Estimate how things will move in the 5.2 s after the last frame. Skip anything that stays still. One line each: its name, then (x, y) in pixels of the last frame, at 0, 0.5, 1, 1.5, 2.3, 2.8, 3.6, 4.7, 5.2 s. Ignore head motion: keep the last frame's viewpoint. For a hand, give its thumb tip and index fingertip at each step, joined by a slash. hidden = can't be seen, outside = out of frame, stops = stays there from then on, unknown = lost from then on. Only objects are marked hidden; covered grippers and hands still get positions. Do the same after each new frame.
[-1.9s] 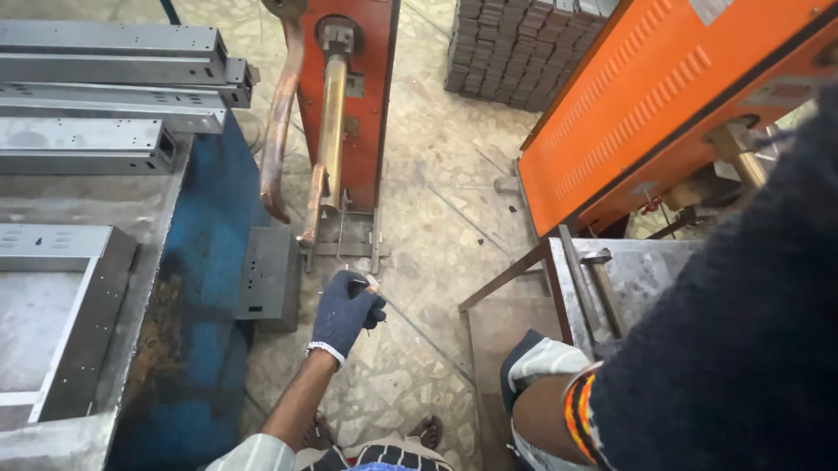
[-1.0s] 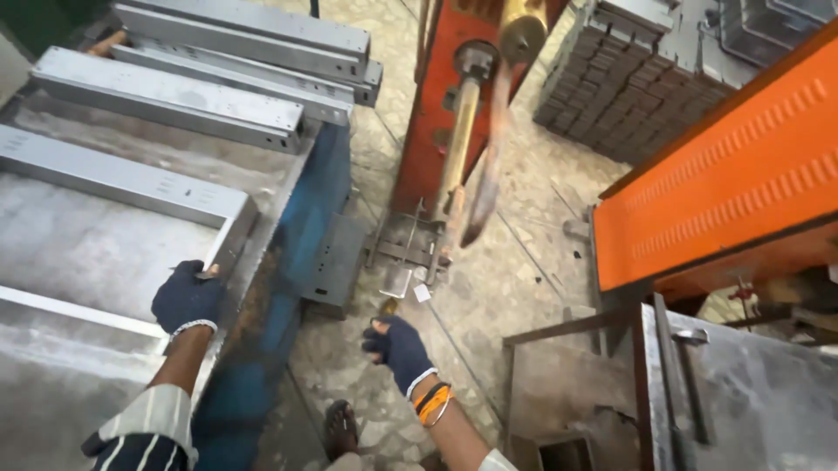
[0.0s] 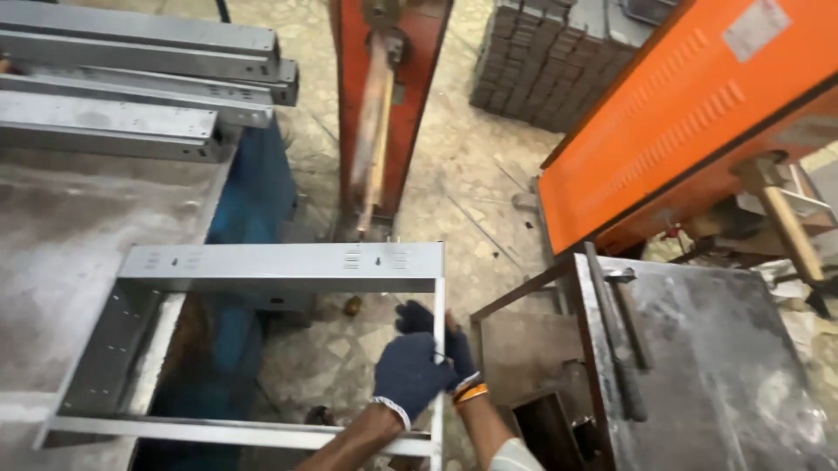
grey rectangular sheet-metal frame: (262, 340) (519, 384) (521, 402) (429, 343) (399, 319) (391, 304) (388, 300) (394, 309) (386, 307)
small flat metal strip: hidden hidden (444, 411) (380, 332) (354, 264) (340, 226) (338, 219) stops
left hand: (449, 363)/(434, 360) (471, 372)/(466, 371) (472, 413)/(469, 418) (405, 344)/(408, 335) (328, 284)/(361, 293) (336, 238)/(337, 227) (336, 226)/(345, 211) (331, 232)/(346, 211) (335, 223)/(348, 210)
right hand: (444, 305)/(408, 300) (496, 311)/(474, 296) (467, 328)/(442, 311) (415, 258)/(403, 261) (388, 306)/(432, 229) stops

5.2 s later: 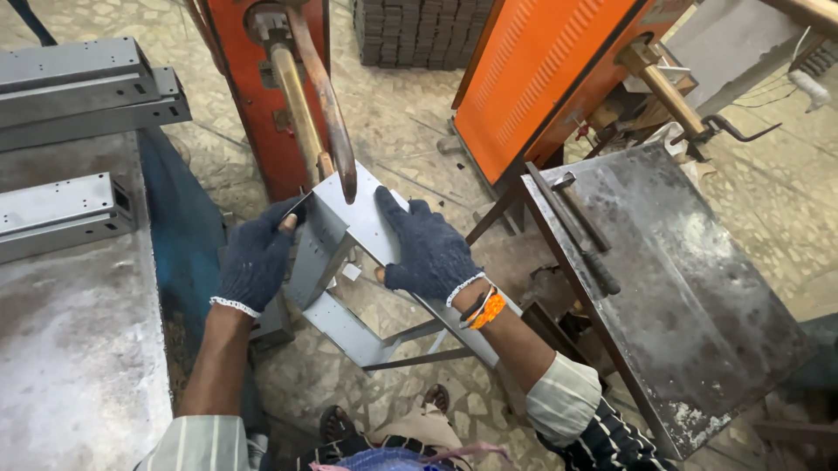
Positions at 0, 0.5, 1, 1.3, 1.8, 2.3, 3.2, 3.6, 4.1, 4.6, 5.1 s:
grey rectangular sheet-metal frame: (388, 268) (381, 270) (379, 267) (380, 267) (375, 270) (387, 269) (404, 265) (413, 269) stops
left hand: (293, 218)/(300, 201) (303, 207)/(300, 173) (314, 185)/(304, 163) (317, 179)/(311, 167) (317, 181)/(318, 179) (356, 245)/(316, 177) (357, 217)/(315, 193) (357, 225)/(323, 200) (366, 228)/(325, 200) (353, 227)/(324, 204) (365, 229)/(326, 205)

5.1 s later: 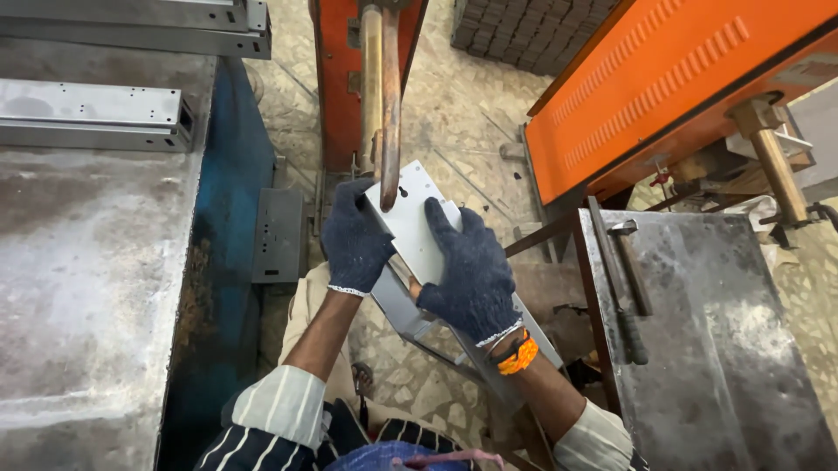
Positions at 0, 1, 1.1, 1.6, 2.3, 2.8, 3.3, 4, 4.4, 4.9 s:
grey rectangular sheet-metal frame: (439, 281) (429, 269) (433, 248) (463, 253) (467, 234) (459, 260) (437, 300) (453, 331) (456, 368) (453, 399)
small flat metal strip: hidden hidden hidden hidden hidden hidden hidden hidden (384, 278) (385, 305)
left hand: (403, 221)/(371, 184) (391, 192)/(359, 166) (390, 197)/(358, 165) (410, 230)/(367, 184) (414, 232)/(366, 197) (411, 242)/(374, 190) (401, 263)/(380, 202) (388, 289)/(390, 230) (370, 289)/(387, 266) (373, 315)/(388, 296)
right hand: (413, 283)/(434, 200) (403, 259)/(429, 177) (405, 259)/(428, 175) (439, 262)/(439, 182) (455, 257)/(432, 181) (437, 281)/(439, 197) (415, 307)/(447, 229) (420, 330)/(484, 248) (419, 369)/(489, 295) (418, 396)/(491, 326)

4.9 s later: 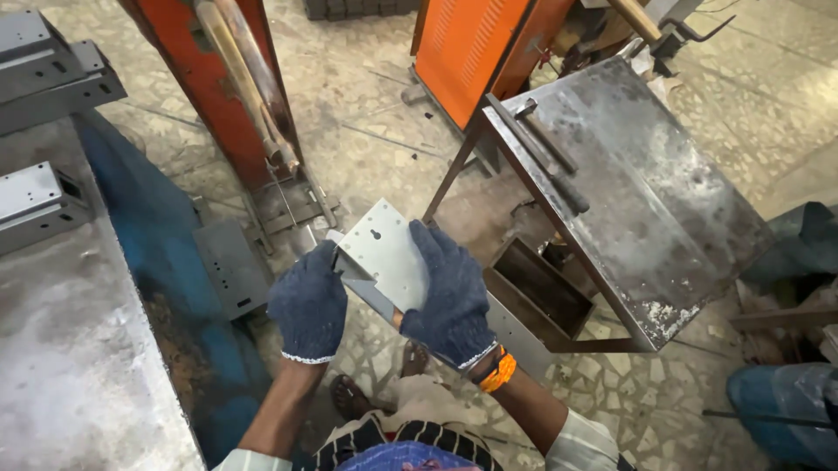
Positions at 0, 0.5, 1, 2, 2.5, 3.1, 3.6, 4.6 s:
grey rectangular sheet-metal frame: (426, 298) (460, 283) (514, 259) (464, 247) (365, 258) (378, 287) (319, 316) (301, 338)
small flat metal strip: (335, 256) (358, 254) (375, 190) (408, 189) (483, 207) (407, 236) (360, 237) (269, 239)
left hand: (331, 270)/(333, 246) (353, 269)/(353, 263) (374, 212)/(382, 218) (402, 209)/(403, 219) (462, 235)/(457, 223) (391, 261)/(387, 256) (409, 261)/(397, 240) (260, 255)/(268, 274)
right hand: (397, 311)/(423, 223) (436, 303)/(458, 213) (513, 279)/(545, 174) (588, 264)/(605, 166) (464, 270)/(456, 237) (440, 287)/(448, 264) (394, 301)/(394, 290) (382, 253)/(368, 243)

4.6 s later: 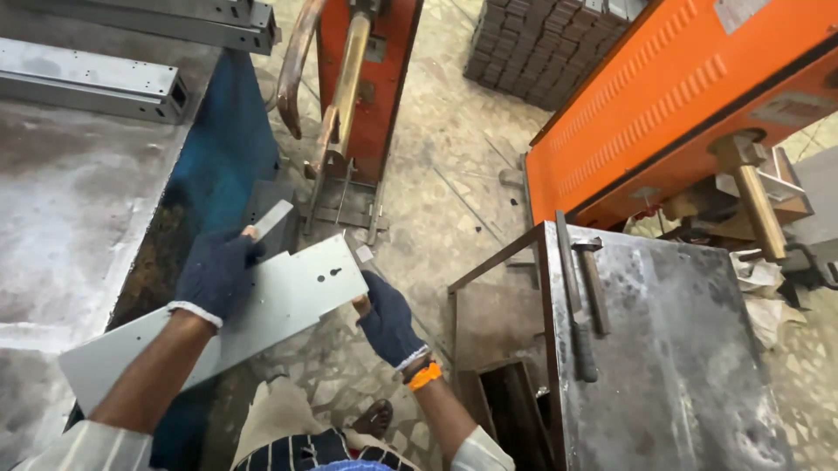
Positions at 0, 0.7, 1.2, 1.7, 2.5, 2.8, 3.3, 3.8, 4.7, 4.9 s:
grey rectangular sheet-metal frame: (229, 321) (214, 254) (251, 233) (244, 229) (239, 241) (246, 235) (259, 240) (258, 238) stops
small flat metal strip: (271, 220) (249, 153) (273, 135) (276, 159) (281, 217) (379, 188) (366, 186) (364, 174) (345, 158) hidden
left hand: (251, 229)/(251, 248) (223, 164)/(229, 191) (252, 146)/(256, 173) (248, 165)/(259, 170) (259, 206)/(269, 194) (255, 167)/(270, 164) (277, 179)/(258, 179) (279, 179)/(257, 177) stops
right hand: (351, 294)/(352, 277) (276, 244)/(348, 174) (309, 209)/(351, 156) (324, 194)/(355, 165) (277, 218)/(283, 205) (383, 195)/(377, 203) (365, 189)/(367, 177) (359, 172)/(360, 159) (353, 155)/(342, 153) (353, 156)/(342, 153)

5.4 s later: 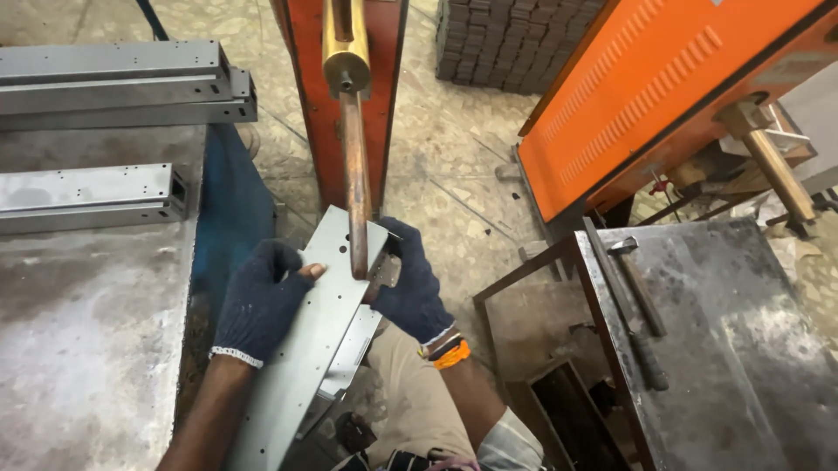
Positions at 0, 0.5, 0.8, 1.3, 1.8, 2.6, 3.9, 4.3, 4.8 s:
left hand: (320, 267)/(290, 270) (319, 266)/(292, 274) (316, 281)/(283, 287) (314, 284)/(280, 286) (313, 283)/(293, 251) (313, 283)/(304, 261) (313, 280)/(304, 255) (313, 280)/(306, 253) (311, 267)/(302, 240)
right hand: (353, 285)/(386, 223) (351, 275)/(387, 225) (349, 287)/(383, 234) (347, 291)/(382, 237) (371, 278)/(372, 236) (375, 254)/(370, 239) (349, 292)/(380, 238) (348, 292)/(383, 240) (362, 280)/(386, 227)

